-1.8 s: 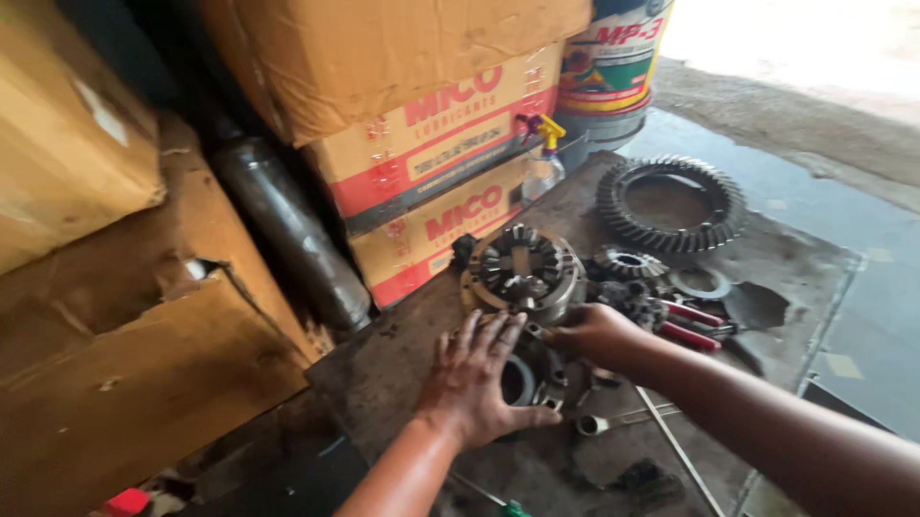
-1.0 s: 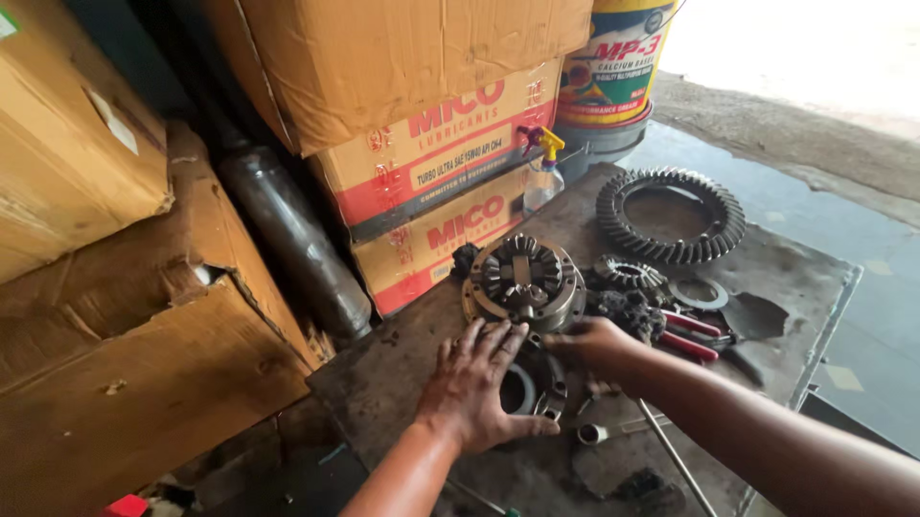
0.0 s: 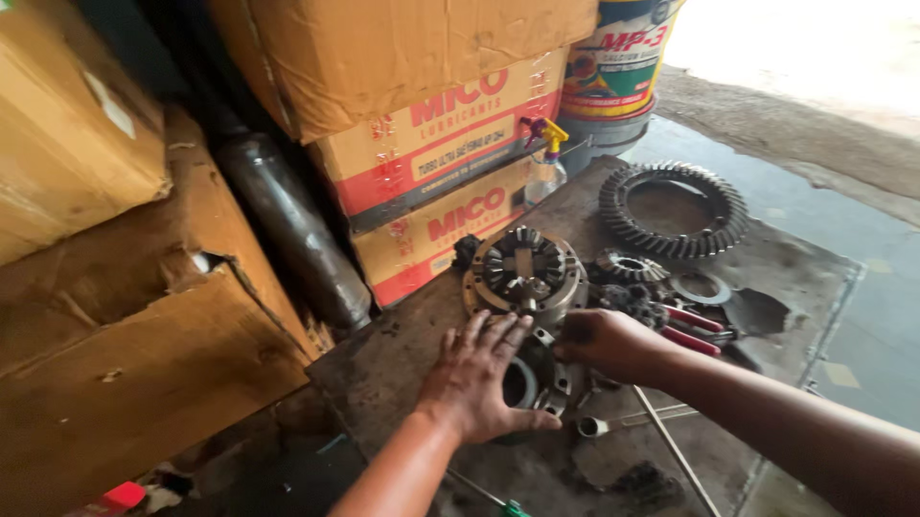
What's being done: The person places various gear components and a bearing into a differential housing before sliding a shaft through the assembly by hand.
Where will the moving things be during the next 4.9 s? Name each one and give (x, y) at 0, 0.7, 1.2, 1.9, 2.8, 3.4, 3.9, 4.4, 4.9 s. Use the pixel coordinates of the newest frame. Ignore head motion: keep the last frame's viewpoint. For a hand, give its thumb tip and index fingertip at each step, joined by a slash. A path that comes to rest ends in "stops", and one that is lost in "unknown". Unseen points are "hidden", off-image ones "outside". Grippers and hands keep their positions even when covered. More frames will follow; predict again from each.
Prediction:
round steel differential case half with bolt holes: (510, 375) (508, 371) (509, 372) (516, 372) (521, 378) (524, 392) stops
small dark piece of sandpaper: (572, 332) (572, 332) (567, 334) (559, 322) (626, 317) (599, 363) (601, 375) (588, 342) (592, 345)
left hand: (557, 431)/(521, 314) (560, 422)/(520, 309) (562, 414)/(510, 310) (567, 415)/(515, 310) (565, 387)/(494, 328) (490, 352)/(475, 343) (558, 382)/(507, 309) (592, 429)/(540, 323) (581, 405)/(529, 324)
right hand: (552, 346)/(560, 339) (553, 357)/(559, 348) (553, 342)/(560, 338) (543, 338)/(553, 332) (600, 334)/(612, 340) (580, 381)/(590, 390) (586, 397)/(589, 401) (571, 365)/(578, 357) (576, 366)/(581, 361)

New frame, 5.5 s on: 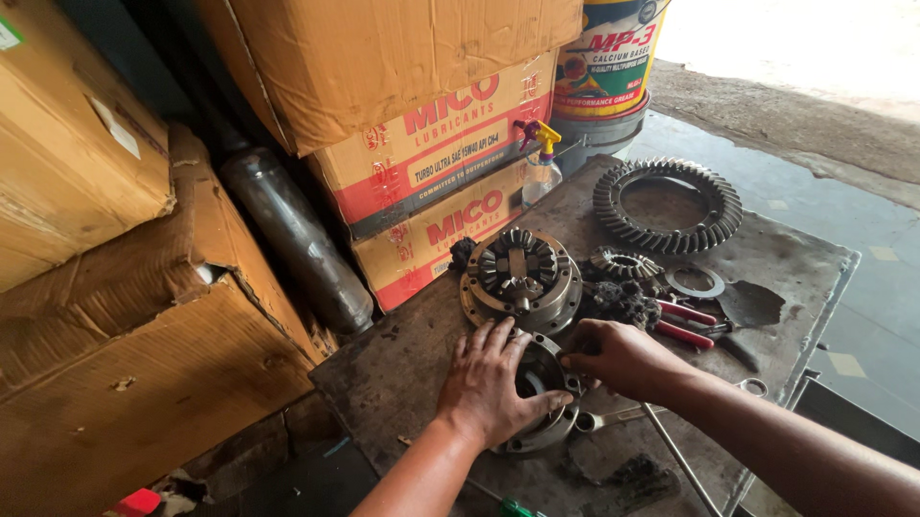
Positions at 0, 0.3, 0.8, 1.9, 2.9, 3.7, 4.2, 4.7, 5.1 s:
left hand: (570, 400)/(521, 327) (569, 400)/(518, 327) (568, 400)/(519, 328) (569, 402)/(520, 327) (570, 393)/(528, 321) (416, 400)/(405, 348) unknown

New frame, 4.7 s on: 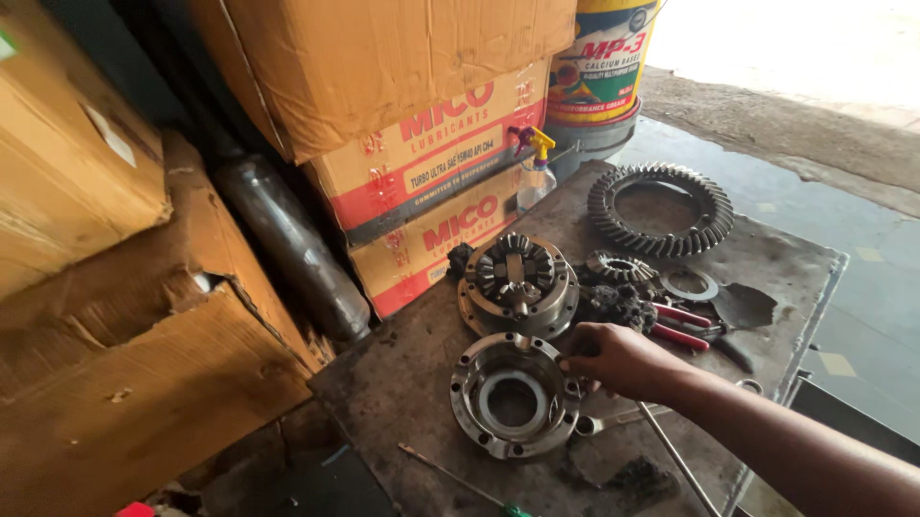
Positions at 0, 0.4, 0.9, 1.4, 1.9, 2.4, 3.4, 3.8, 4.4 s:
small dark piece of sandpaper: (581, 343) (583, 349) (549, 330) (554, 326) (574, 330) (556, 324) (577, 344) (576, 336) (584, 353)
left hand: (294, 469)/(268, 455) (442, 414)/(401, 367) (572, 405)/(489, 324) (573, 401)/(494, 325) (570, 398)/(495, 321) stops
right hand: (566, 366)/(570, 363) (567, 371)/(572, 366) (541, 347)/(543, 338) (549, 347)/(551, 340) (552, 353)/(556, 346) (543, 347)/(547, 338) (559, 363)/(565, 356) (554, 356)/(561, 354) (564, 367)/(573, 366)

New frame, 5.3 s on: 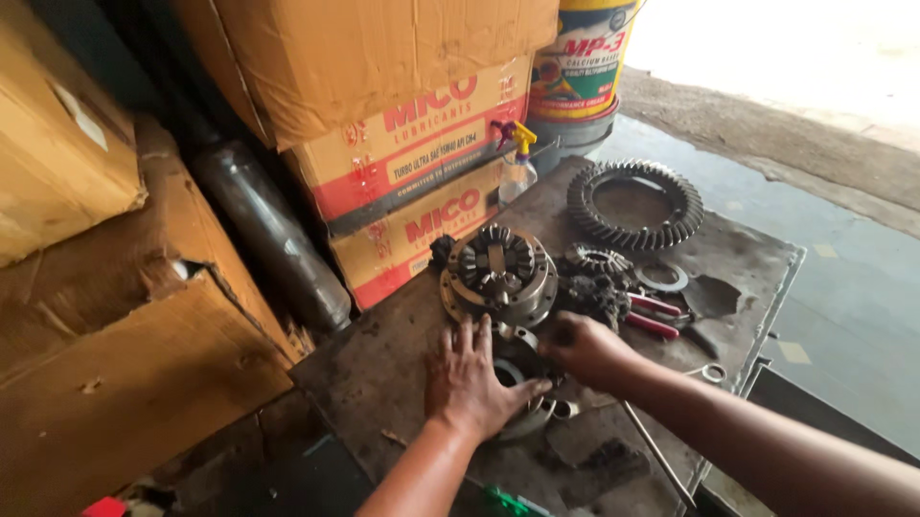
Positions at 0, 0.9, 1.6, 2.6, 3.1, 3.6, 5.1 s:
round steel differential case half with bolt holes: (494, 381) (482, 378) (476, 346) (480, 369) (471, 363) (467, 367) (468, 370)
small dark piece of sandpaper: (559, 333) (536, 321) (538, 316) (531, 323) (514, 307) (527, 330) (530, 334)
left hand: (545, 385)/(475, 311) (542, 379)/(472, 307) (513, 354)/(456, 297) (521, 369)/(459, 306) (518, 364)/(453, 304) (515, 368)/(451, 303) (510, 373)/(457, 310)
right hand: (538, 351)/(546, 345) (528, 342)/(534, 331) (521, 332)/(524, 325) (516, 341)/(525, 332) (506, 332)/(512, 320) (510, 342)/(517, 334) (511, 348)/(518, 341)

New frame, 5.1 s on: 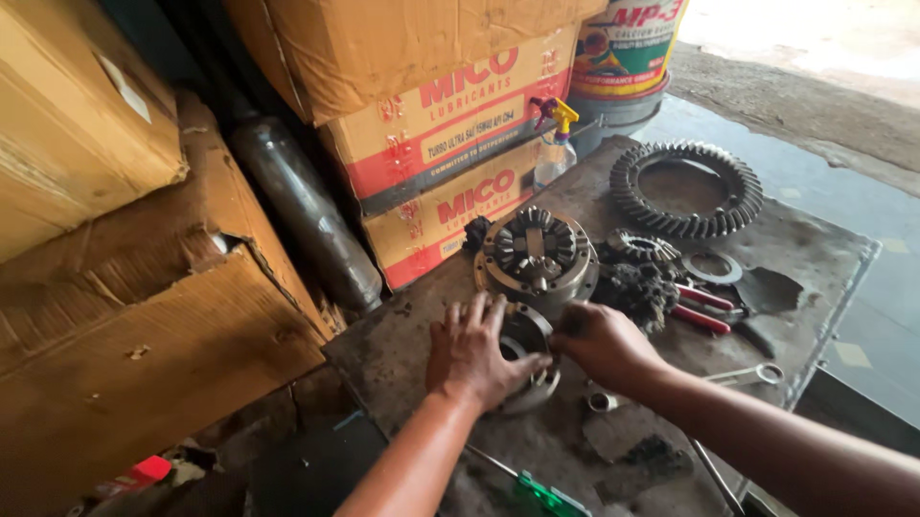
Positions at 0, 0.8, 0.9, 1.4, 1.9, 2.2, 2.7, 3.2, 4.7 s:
small dark piece of sandpaper: (569, 325) (569, 318) (569, 322) (562, 308) (539, 299) (587, 308) (592, 295) (573, 326) (529, 295)
right hand: (549, 338)/(557, 331) (551, 335)/(558, 329) (550, 335)/(555, 330) (544, 324)/(552, 318) (534, 320)/(538, 309) (569, 327)/(571, 326) (572, 312)/(571, 307) (552, 347)/(559, 339) (529, 313)/(531, 297)

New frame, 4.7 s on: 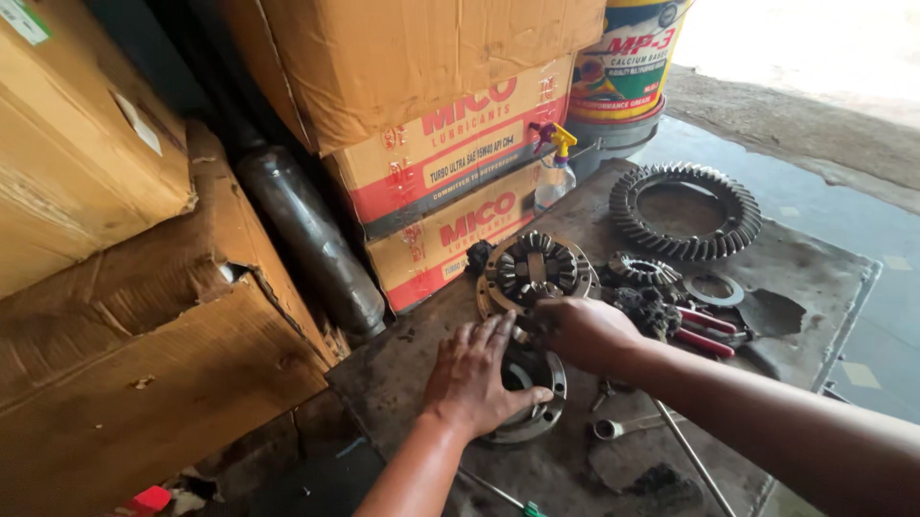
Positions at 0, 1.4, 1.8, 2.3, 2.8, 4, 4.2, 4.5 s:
small dark piece of sandpaper: (535, 322) (573, 350) (571, 359) (546, 324) (568, 350) (586, 362) (576, 336) (564, 327)
right hand: (536, 341)/(537, 324) (560, 370)/(564, 359) (556, 366)/(562, 358) (543, 344)/(548, 333) (551, 365)/(553, 352) (558, 367)/(564, 368) (557, 355)/(562, 357) (552, 352)/(557, 349)

